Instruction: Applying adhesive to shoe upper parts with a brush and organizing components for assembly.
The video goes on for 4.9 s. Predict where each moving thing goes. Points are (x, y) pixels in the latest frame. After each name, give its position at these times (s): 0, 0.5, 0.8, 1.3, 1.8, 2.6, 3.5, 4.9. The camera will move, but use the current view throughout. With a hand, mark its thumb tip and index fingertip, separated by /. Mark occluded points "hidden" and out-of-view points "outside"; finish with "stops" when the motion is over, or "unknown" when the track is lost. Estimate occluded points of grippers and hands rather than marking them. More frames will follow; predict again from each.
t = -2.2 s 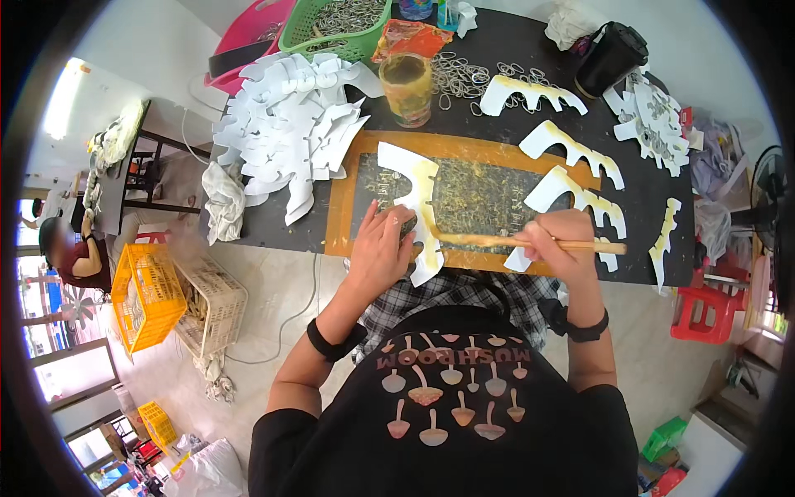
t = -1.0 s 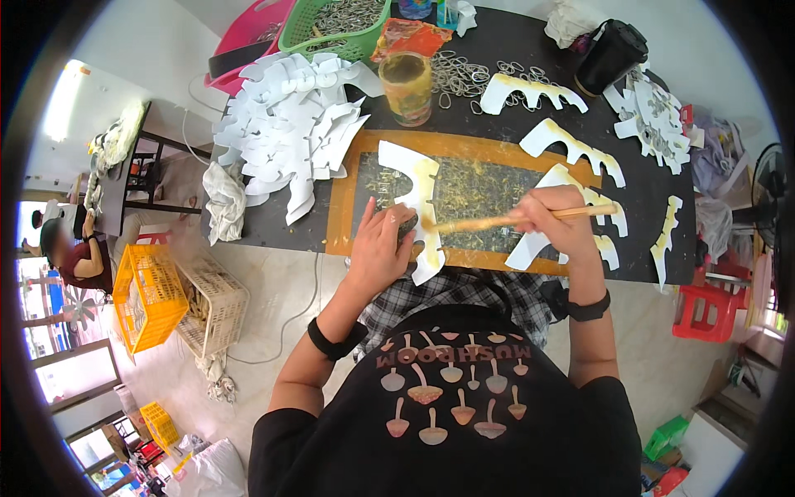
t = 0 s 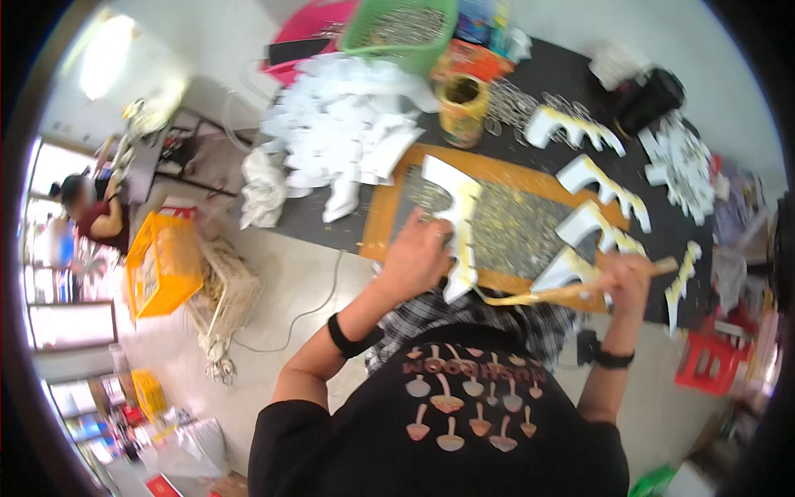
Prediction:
long wooden glue brush: (578, 288) (630, 200) (626, 186) (550, 205) (576, 197) (663, 206) (605, 223) (560, 280)
glue can with orange flap: (462, 109) (466, 106) (482, 116) (486, 148) (482, 144) (466, 108) stops
left hand: (447, 248)/(449, 226) (479, 138)/(445, 92) (487, 141)/(467, 95) (479, 154)/(474, 112) (481, 171)/(469, 120) (483, 143)/(442, 101) (462, 160)/(432, 96) (445, 292)/(453, 272)
right hand: (616, 263)/(608, 280) (680, 230)/(668, 227) (684, 222)/(662, 205) (559, 198)/(550, 191) (605, 203)/(591, 194) (700, 261)/(692, 249) (672, 255)/(661, 234) (576, 276)/(567, 273)

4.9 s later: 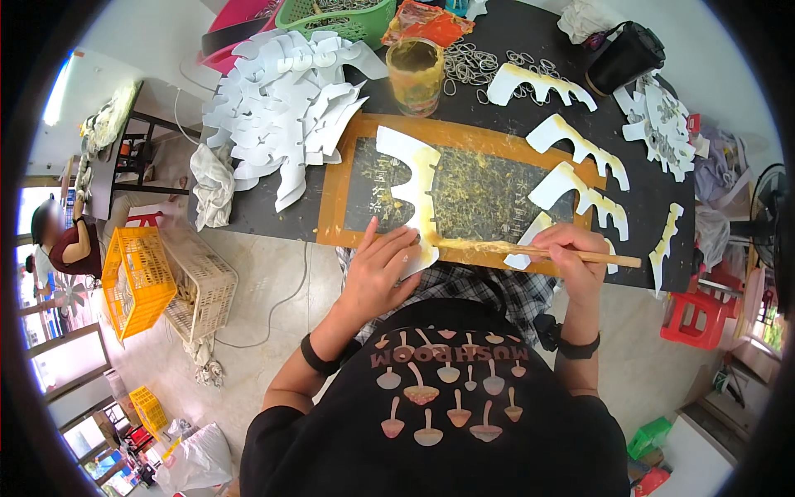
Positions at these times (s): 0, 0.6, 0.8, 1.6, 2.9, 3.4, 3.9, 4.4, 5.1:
long wooden glue brush: (537, 251) (541, 263) (538, 269) (531, 266) (538, 266) (536, 269) (538, 238) (530, 203) (524, 205)
right hand: (554, 247)/(543, 243) (552, 261)/(541, 256) (548, 270)/(539, 266) (557, 245)/(538, 256) (572, 256)/(553, 263) (566, 254)/(546, 269) (574, 226)/(551, 238) (558, 185)/(539, 193) (554, 180)/(537, 181)

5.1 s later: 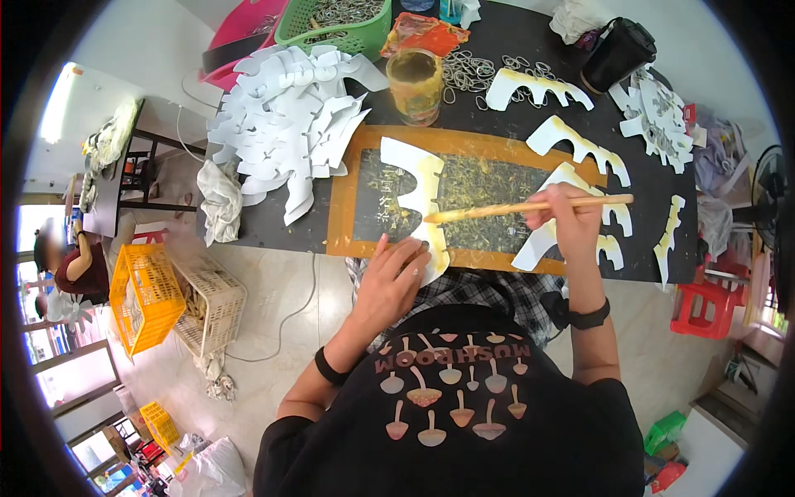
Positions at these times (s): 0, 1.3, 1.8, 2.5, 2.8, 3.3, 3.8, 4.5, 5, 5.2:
long wooden glue brush: (528, 207) (484, 286) (534, 308) (529, 308) (551, 313) (592, 236) (688, 274) (673, 259) (625, 187) (624, 205)
white notched shoe upper piece: (426, 203) (426, 203) (426, 204) (426, 209) (420, 206) (496, 183) (677, 155) (617, 135) stops
left hand: (415, 274)/(428, 255) (422, 265)/(428, 257) (418, 264)/(427, 255) (399, 173)/(404, 146) (388, 151)/(391, 147) (448, 146)/(466, 139) (657, 111)/(669, 126) (589, 115)/(605, 107) (440, 107)/(387, 64) (433, 115)/(395, 66)
right hand: (555, 181)/(539, 183) (497, 309)/(492, 297) (545, 313)/(539, 305) (542, 313)/(536, 308) (562, 312)/(555, 312) (633, 277)/(619, 246) (684, 313)/(688, 287) (681, 301)/(677, 290) (684, 237)/(677, 225) (673, 247)/(671, 230)

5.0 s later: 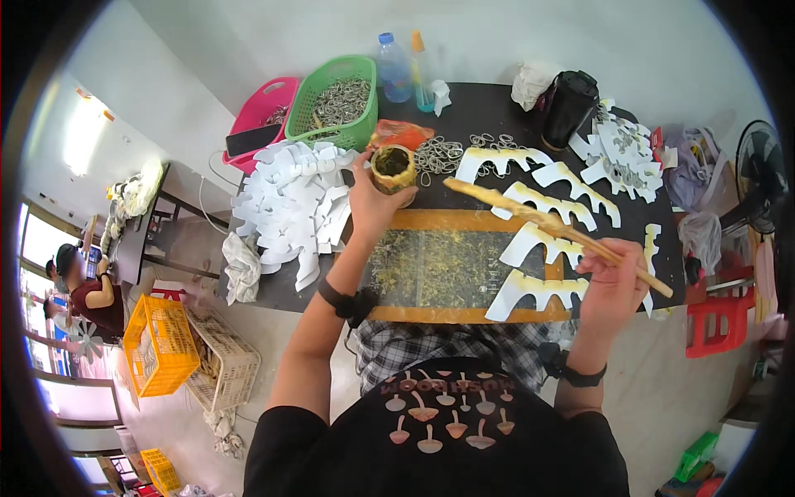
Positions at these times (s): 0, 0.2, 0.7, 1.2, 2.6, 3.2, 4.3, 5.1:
long wooden glue brush: (559, 229) (536, 243) (461, 234) (486, 206) (519, 151) (513, 172) (498, 259) (474, 296)
glue can with orange flap: (393, 170) (401, 182) (406, 190) (404, 192) (400, 168) stops
left hand: (415, 191)/(372, 158) (409, 198)/(374, 162) (415, 200)/(381, 165) (413, 199)/(381, 166) (416, 187)/(369, 152) (351, 234)/(334, 205) (411, 315)/(426, 299) (423, 330)/(429, 306)
right hand: (624, 255)/(616, 247) (590, 265)/(585, 251) (437, 229)/(445, 221) (469, 200)/(468, 204) (594, 200)/(573, 189) (590, 211)/(572, 200) (546, 260)/(530, 263) (492, 311)/(492, 307)

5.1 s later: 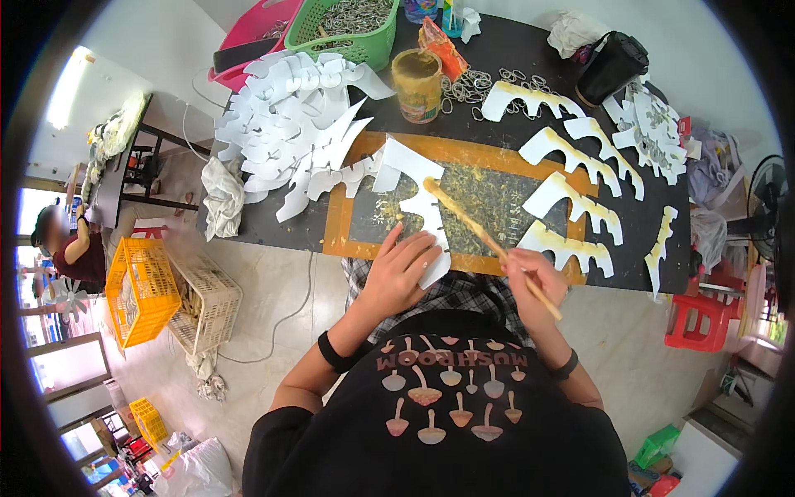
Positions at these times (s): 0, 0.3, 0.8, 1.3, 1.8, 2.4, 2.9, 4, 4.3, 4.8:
long wooden glue brush: (493, 245) (484, 268) (502, 302) (579, 239) (537, 221) (539, 230) (531, 205) (529, 231) (566, 244) (555, 274)
left hand: (429, 276)/(440, 250) (430, 278)/(435, 250) (441, 282)/(432, 254) (433, 278)/(424, 246) (409, 192)/(412, 172) (409, 194)/(411, 174) (409, 195)/(410, 175) (415, 201)/(412, 172) stops
right hand: (512, 265)/(512, 260) (502, 298)/(501, 289) (520, 343)/(507, 330) (640, 273)/(627, 257) (552, 207)/(535, 207) (554, 212)/(537, 221) (558, 200)/(541, 213) (555, 211)/(543, 230) (601, 221)/(584, 242) (577, 246)/(569, 268)

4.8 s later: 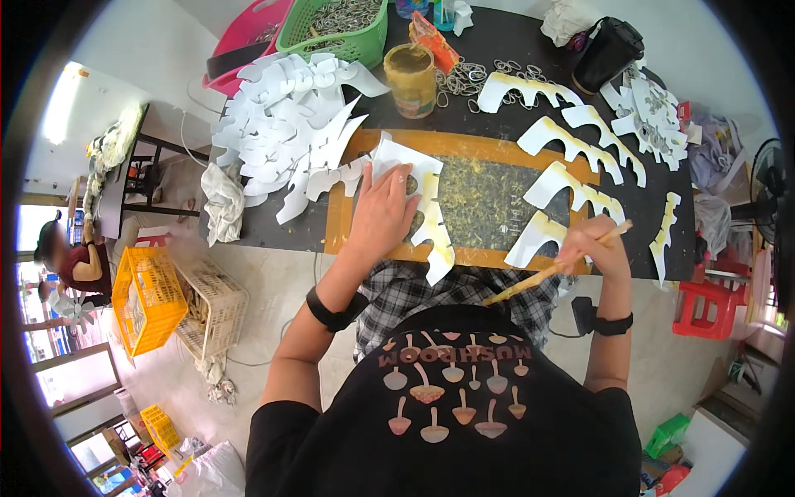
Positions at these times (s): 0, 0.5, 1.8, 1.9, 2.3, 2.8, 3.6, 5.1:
long wooden glue brush: (559, 265) (588, 193) (534, 184) (549, 184) (587, 182) (614, 164) (523, 183) (510, 189)
glue can with orange flap: (411, 81) (409, 77) (441, 135) (435, 137) (419, 124) (395, 90) stops
left hand: (416, 195)/(411, 166) (421, 110)/(395, 65) (419, 141)/(408, 100) (419, 140)/(404, 101) (408, 127)/(386, 95) (407, 124)/(378, 83) (404, 180)/(400, 155) unknown
right hand: (580, 235)/(573, 258) (660, 225)/(637, 206) (520, 163)/(522, 158) (537, 172)/(534, 168) (666, 199)/(649, 189) (678, 224)/(668, 218) (560, 182)/(545, 176) (528, 179)/(522, 190)

